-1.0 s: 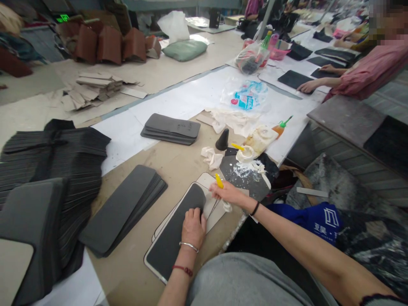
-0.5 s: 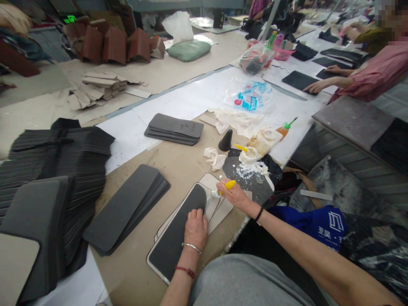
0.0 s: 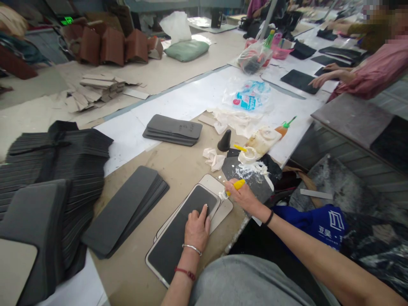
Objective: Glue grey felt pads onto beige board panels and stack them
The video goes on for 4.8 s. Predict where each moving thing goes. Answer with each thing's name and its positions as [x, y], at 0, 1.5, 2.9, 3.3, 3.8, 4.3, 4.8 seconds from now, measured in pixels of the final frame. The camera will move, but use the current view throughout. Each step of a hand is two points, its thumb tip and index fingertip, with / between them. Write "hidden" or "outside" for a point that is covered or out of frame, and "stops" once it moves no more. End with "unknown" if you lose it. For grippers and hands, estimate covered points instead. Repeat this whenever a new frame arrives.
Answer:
yellow-handled glue brush: [234, 188] [216, 187] outside outside outside outside outside
beige panel with grey felt pad glued on: [182, 232] [185, 233] outside outside outside outside outside
left hand: [207, 218]/[206, 206] [148, 275]/[152, 279] unknown
right hand: [227, 183]/[228, 192] [213, 197]/[219, 194] outside outside outside outside outside

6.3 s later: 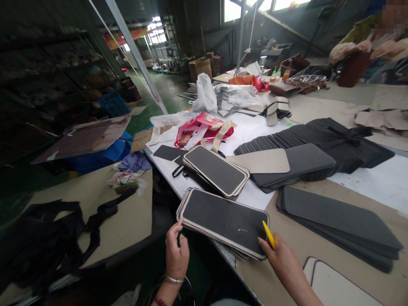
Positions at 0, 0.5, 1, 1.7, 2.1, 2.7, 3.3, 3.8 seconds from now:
yellow-handled glue brush: [270, 237] [264, 237] [263, 237] [262, 239] [321, 285] outside outside outside
beige board panel: [344, 288] [344, 288] [344, 288] [344, 288] [344, 288] outside outside outside
left hand: [182, 235]/[182, 228] [178, 229]/[178, 222] [165, 214]/[163, 216] [174, 209]/[167, 206] unknown
right hand: [261, 238]/[264, 242] [258, 242]/[258, 241] [258, 239]/[261, 239] [257, 243]/[261, 241] [317, 284]/[319, 283] outside outside outside

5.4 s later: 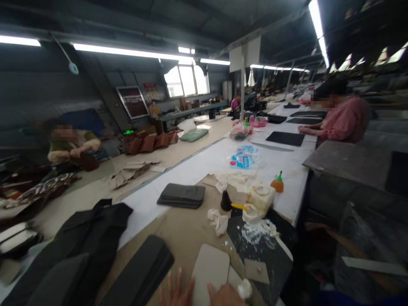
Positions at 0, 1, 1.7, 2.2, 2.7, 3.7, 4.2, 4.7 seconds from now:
yellow-handled glue brush: [237, 292] [227, 263] [228, 264] [211, 269] [191, 300] [213, 264] [221, 281] outside
beige board panel: [210, 274] outside outside outside outside outside stops
left hand: [185, 293]/[192, 275] outside outside outside outside outside outside outside
right hand: [215, 291]/[211, 276] [228, 268]/[234, 266] [228, 271]/[235, 272] [206, 274]/[213, 277] [178, 296]/outside [205, 265]/[209, 267] [213, 284]/[213, 282] outside

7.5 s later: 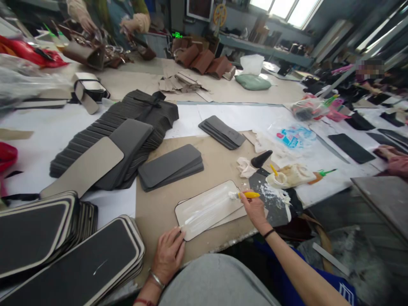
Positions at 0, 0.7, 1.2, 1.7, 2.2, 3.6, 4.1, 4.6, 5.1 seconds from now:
yellow-handled glue brush: [246, 196] [234, 198] [198, 214] [256, 203] [216, 215] [260, 196] [205, 150] [195, 155] [217, 150]
grey felt pad: [169, 164] [169, 164] [169, 164] [169, 164] [169, 164] [169, 164] [169, 164] [169, 161] [177, 157]
left hand: [181, 242]/[186, 233] [181, 241]/[186, 232] [180, 242]/[186, 232] [181, 242]/[186, 233] [181, 243]/[186, 231] [184, 241]/[188, 232] [164, 186]/[153, 185] [158, 178]/[144, 177] [154, 177]/[160, 171]
right hand: [241, 193]/[241, 195] [232, 196]/[229, 194] [197, 212]/[194, 210] [248, 201]/[247, 202] [209, 215]/[208, 216] [256, 193]/[254, 195] [204, 152]/[204, 155] [196, 153]/[194, 153] [204, 154]/[204, 154]

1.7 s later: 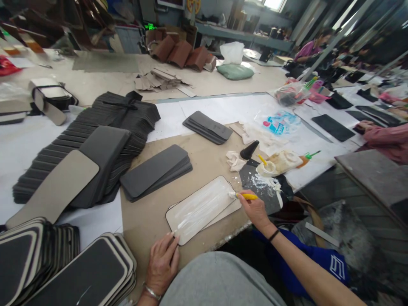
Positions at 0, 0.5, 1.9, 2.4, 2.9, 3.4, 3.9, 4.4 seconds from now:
yellow-handled glue brush: [245, 196] [206, 216] [249, 189] [190, 150] [181, 156] [195, 150] [238, 191] [235, 188]
grey felt pad: [154, 169] [154, 169] [154, 169] [154, 169] [152, 167] [153, 163] [202, 209] [204, 209]
left hand: [174, 249]/[179, 238] [174, 250]/[178, 237] [177, 247]/[180, 238] [148, 194]/[137, 195] [143, 186]/[127, 188] [132, 188]/[139, 180] [179, 227]/[178, 236] [178, 225]/[178, 239]
right hand: [238, 196]/[238, 197] [199, 217]/[198, 218] [245, 187]/[244, 188] [188, 152]/[189, 155] [181, 154]/[179, 154] [181, 157]/[182, 156] [234, 193]/[234, 193] [232, 191]/[234, 191]

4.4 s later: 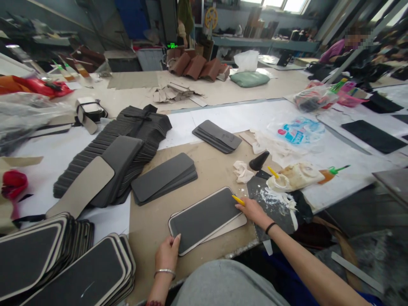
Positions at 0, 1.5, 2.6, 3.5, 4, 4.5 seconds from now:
yellow-handled glue brush: [240, 201] [239, 199] [239, 198] [243, 199] [249, 200] [200, 214]
beige board panel: [205, 221] [205, 221] [206, 219] [206, 219] [206, 218] [124, 259]
grey felt pad: [205, 221] [205, 219] [206, 219] [206, 219] [206, 218] [123, 260]
left hand: [179, 234]/[177, 248] [178, 236]/[176, 248] [178, 236]/[172, 239] [176, 232]/[172, 243] [171, 235]/[169, 245] outside
right hand: [238, 205]/[240, 205] [236, 204]/[239, 205] [237, 204]/[240, 203] [236, 207]/[239, 211] [239, 206]/[244, 207] [183, 221]/[192, 219]

